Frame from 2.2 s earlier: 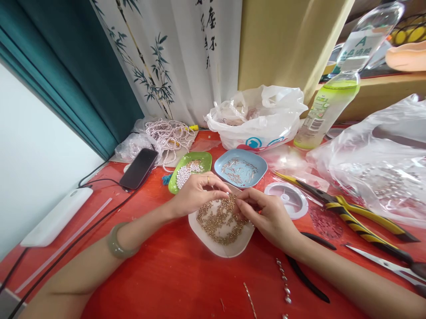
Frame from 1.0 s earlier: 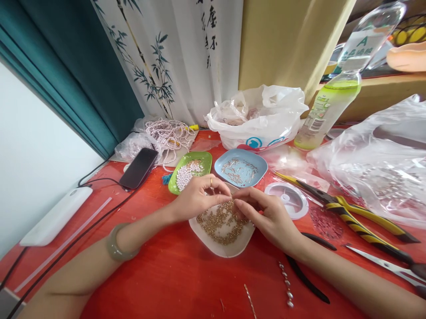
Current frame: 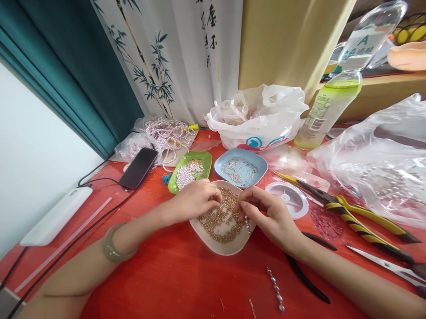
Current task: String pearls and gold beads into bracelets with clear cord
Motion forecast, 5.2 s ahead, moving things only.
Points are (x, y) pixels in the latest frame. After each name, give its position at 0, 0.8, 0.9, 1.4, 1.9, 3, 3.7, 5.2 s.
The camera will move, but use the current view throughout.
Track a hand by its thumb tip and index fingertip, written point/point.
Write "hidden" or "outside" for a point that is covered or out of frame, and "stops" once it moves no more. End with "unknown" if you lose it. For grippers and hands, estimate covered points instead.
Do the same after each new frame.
left hand: (219, 203)/(222, 207) (230, 196)/(229, 195) (230, 196)/(229, 194) (229, 195)/(229, 193) (229, 196)/(228, 193) (230, 196)/(230, 194) (223, 181)/(224, 177) (226, 189)/(225, 186)

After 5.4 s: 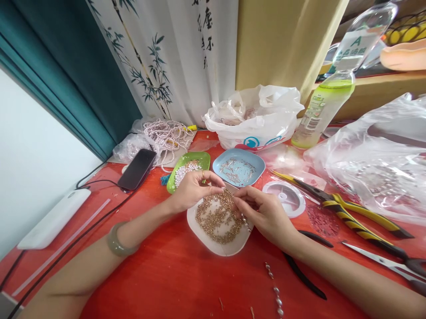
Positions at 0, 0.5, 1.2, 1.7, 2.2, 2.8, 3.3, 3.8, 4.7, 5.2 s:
clear cord strung with pearls and gold beads: (246, 223) (247, 224) (246, 225) (246, 225) (243, 228) (241, 231) (241, 232) (241, 232) (239, 235) (238, 235)
left hand: (224, 190)/(224, 188) (225, 192)/(223, 188) (226, 197)/(228, 195) (227, 193)/(227, 194) (227, 192)/(226, 193) (218, 205)/(220, 206) (216, 205)/(220, 208) (214, 209)/(220, 212) (229, 193)/(226, 198) (229, 193)/(225, 197)
right hand: (236, 199)/(233, 205) (237, 199)/(233, 204) (235, 202)/(233, 207) (236, 200)/(232, 205) (238, 203)/(232, 205) (239, 201)/(235, 207) (237, 201)/(235, 207) (237, 201)/(234, 206) (237, 206)/(237, 213) (236, 206)/(236, 214)

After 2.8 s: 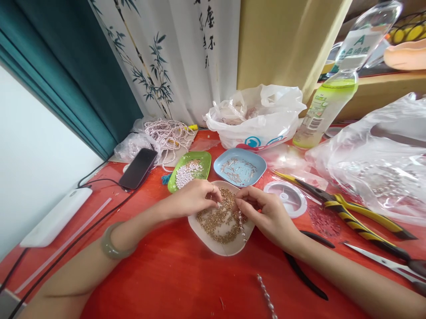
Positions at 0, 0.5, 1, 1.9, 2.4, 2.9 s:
left hand: (219, 205)/(221, 206) (217, 205)/(221, 208) (216, 209)/(221, 212) (231, 193)/(227, 197) stops

